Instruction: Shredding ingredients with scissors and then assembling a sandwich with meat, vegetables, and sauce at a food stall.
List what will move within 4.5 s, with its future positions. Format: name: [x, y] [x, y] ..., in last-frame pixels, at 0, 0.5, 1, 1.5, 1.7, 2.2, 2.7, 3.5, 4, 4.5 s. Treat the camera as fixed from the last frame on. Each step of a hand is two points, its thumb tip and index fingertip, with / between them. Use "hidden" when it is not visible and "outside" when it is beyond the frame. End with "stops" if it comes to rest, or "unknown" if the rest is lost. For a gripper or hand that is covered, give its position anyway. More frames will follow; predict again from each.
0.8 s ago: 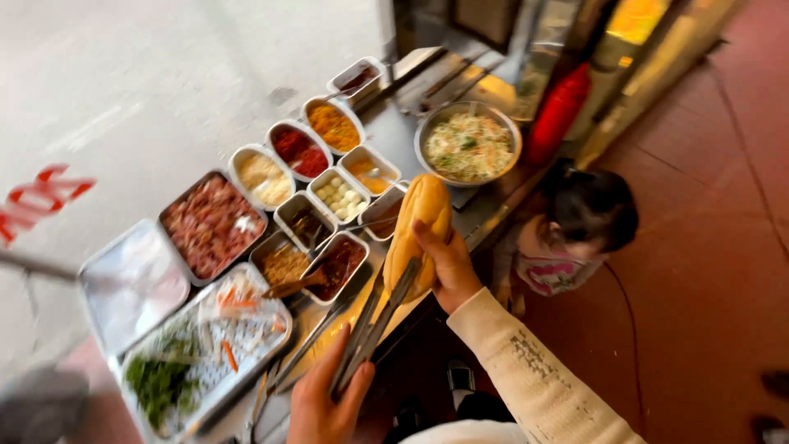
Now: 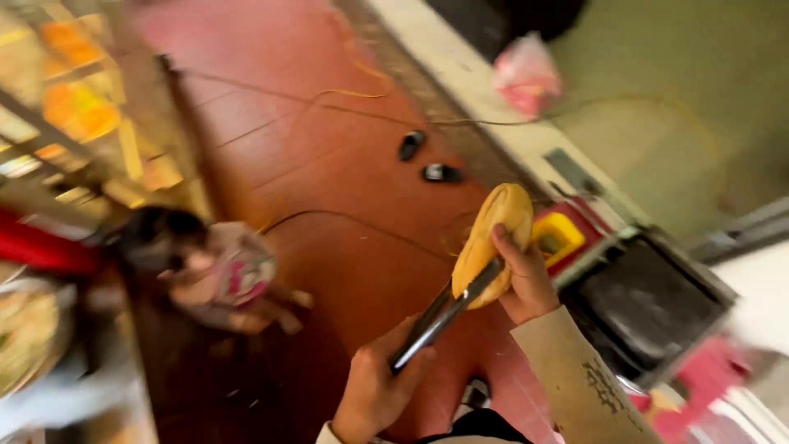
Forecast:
baguette sandwich: [493, 244] [658, 279] [543, 292] [542, 314] [607, 308] hidden hidden hidden hidden hidden
metal tongs: [444, 314] [574, 303] [487, 305] [496, 327] [557, 321] [557, 312] [554, 311] hidden hidden [779, 344]
black sandwich press lid with handle: [644, 302] [644, 302] [648, 300] [684, 283] [722, 264] [666, 289] [655, 297] [650, 302] [672, 288] [672, 288]
left hand: [430, 352]/[429, 317] [549, 317]/[558, 307] [473, 315]/[474, 310] [480, 334]/[481, 331] [540, 331]/[532, 338] [570, 319]/[558, 316] [556, 319]/[545, 320] unknown
right hand: [496, 229]/[490, 222] [686, 262]/[648, 263] [595, 315]/[591, 323] [671, 287]/[659, 312] [779, 235]/[773, 293] [611, 323]/[614, 347] [592, 331]/[597, 352] [590, 332]/[591, 350] [654, 284]/[623, 274] [703, 406]/[688, 366]

